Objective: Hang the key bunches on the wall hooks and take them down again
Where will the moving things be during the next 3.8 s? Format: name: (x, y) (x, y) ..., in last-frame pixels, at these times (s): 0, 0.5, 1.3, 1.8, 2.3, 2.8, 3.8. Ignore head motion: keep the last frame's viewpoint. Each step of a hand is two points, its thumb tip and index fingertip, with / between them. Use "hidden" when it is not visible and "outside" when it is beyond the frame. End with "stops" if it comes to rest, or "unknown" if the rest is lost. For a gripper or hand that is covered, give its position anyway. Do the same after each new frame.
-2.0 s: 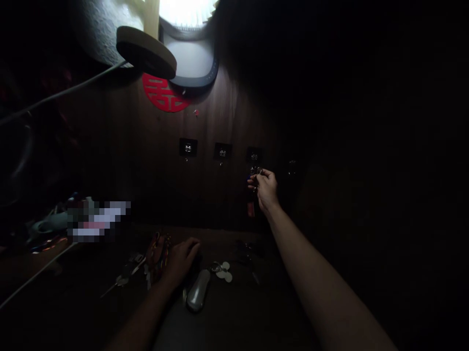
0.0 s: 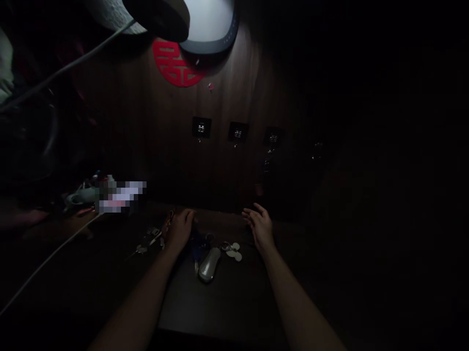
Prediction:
small dark key bunch: (201, 237) (201, 237) (205, 236) (204, 231) (209, 229) (218, 223) (236, 215)
left hand: (192, 212)/(197, 213) (182, 209)/(187, 208) (205, 232)/(203, 232) (202, 219)/(203, 222) (207, 216)/(206, 219) (211, 221)/(214, 218) (203, 217)/(206, 217)
right hand: (250, 211)/(254, 205) (217, 230)/(210, 227) (225, 227)/(218, 221) (223, 227)/(216, 223) (215, 229)/(211, 230) (225, 217)/(221, 219) (241, 206)/(239, 210)

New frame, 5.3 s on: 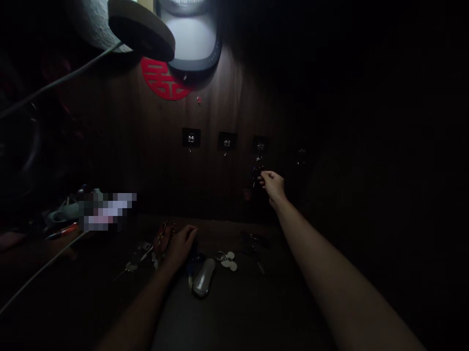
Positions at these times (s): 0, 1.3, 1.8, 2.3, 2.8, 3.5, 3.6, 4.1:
key bunch with blue fob: (192, 269) (192, 269) (192, 269) (192, 269) (201, 255) (208, 239) (211, 239) (211, 242)
left hand: (196, 230)/(199, 232) (187, 229)/(188, 230) (195, 248)/(202, 247) (198, 257)/(202, 255) (204, 240)/(203, 242) (204, 229)/(202, 231) (205, 231)/(204, 232) (208, 233)/(208, 234)
right hand: (261, 172)/(260, 175) (244, 222)/(242, 223) (258, 226)/(256, 222) (256, 226)/(253, 222) (236, 231)/(229, 227) (210, 242)/(209, 229) (209, 242)/(208, 230) (213, 235)/(212, 237)

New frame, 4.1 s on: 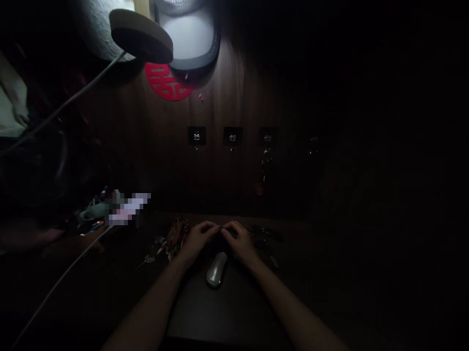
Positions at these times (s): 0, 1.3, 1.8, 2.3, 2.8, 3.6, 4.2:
key bunch with blue fob: (221, 236) (261, 190) (268, 164) (264, 166) stops
left hand: (218, 227)/(218, 229) (215, 228)/(217, 227) (215, 229)/(216, 228) (215, 228)/(216, 227) (215, 229)/(217, 228) (217, 231)/(218, 230) (228, 241)/(233, 238)
right hand: (223, 229)/(222, 232) (264, 180)/(264, 182) (273, 151)/(274, 154) (269, 156)/(268, 160) (270, 179)/(268, 175) (272, 212)/(269, 210) (268, 227)/(260, 227)

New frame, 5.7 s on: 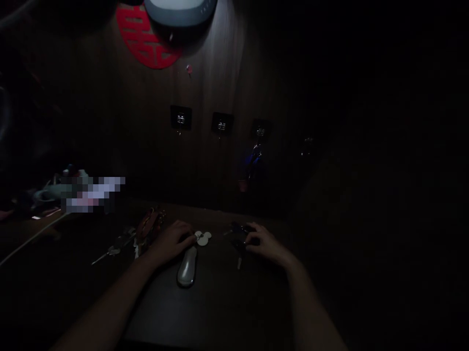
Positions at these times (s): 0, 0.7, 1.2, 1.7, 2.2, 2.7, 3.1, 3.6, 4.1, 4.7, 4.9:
black key bunch: (240, 244) (221, 239) (210, 232) (208, 237) (214, 242) (261, 224) (299, 192) (303, 168) (298, 176) (301, 163) (301, 163)
left hand: (197, 237)/(198, 238) (220, 249)/(221, 230) (213, 223)/(212, 212) (206, 220)/(213, 220) (215, 227)/(222, 227) (204, 217)/(206, 217) (207, 230)/(210, 230) stops
right hand: (247, 248)/(245, 246) (223, 226)/(225, 229) (230, 221)/(226, 217) (221, 229)/(218, 227) (224, 226)/(224, 226) (267, 206)/(267, 209) (303, 169)/(304, 174) (307, 156)/(312, 154) (296, 169)/(299, 171) (270, 210)/(274, 206) (261, 219)/(263, 213)

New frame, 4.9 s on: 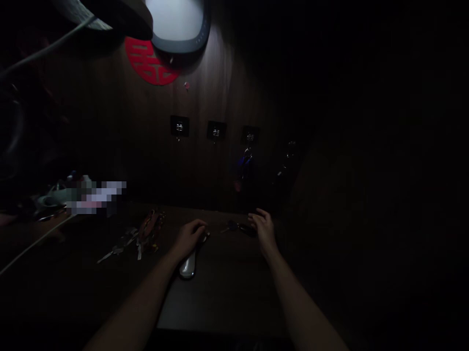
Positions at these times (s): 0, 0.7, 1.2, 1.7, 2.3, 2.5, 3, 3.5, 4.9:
key bunch with long black fob: (240, 227) (240, 227) (240, 227) (232, 229) (220, 234) (219, 234) (218, 235) (217, 232) (248, 214)
left hand: (205, 227)/(208, 227) (186, 217)/(189, 212) (194, 219)/(195, 216) (198, 222)/(202, 220) (218, 236)/(220, 228) (218, 240)/(222, 228) (216, 228)/(220, 223) (215, 226)/(218, 221) (214, 228)/(216, 225)
right hand: (254, 214)/(257, 210) (233, 230)/(225, 225) (217, 240)/(208, 235) (237, 228)/(233, 227) (223, 224)/(222, 225) (224, 223)/(223, 223) (223, 222)/(223, 222) (222, 226)/(221, 221) (254, 202)/(253, 204)

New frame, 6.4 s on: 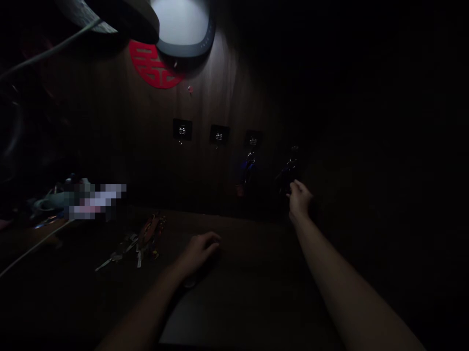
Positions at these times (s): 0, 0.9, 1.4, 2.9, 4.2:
silver fob keychain with white charm: (191, 281) (191, 281) (184, 275) (213, 249) (226, 254)
left hand: (218, 244)/(222, 242) (199, 222)/(200, 220) (185, 217)/(187, 218) (202, 240)/(202, 239) (212, 228)/(213, 227)
right hand: (292, 183)/(291, 178) (244, 219)/(242, 214) (193, 272)/(183, 264) (212, 245)/(209, 252) (225, 227)/(223, 231)

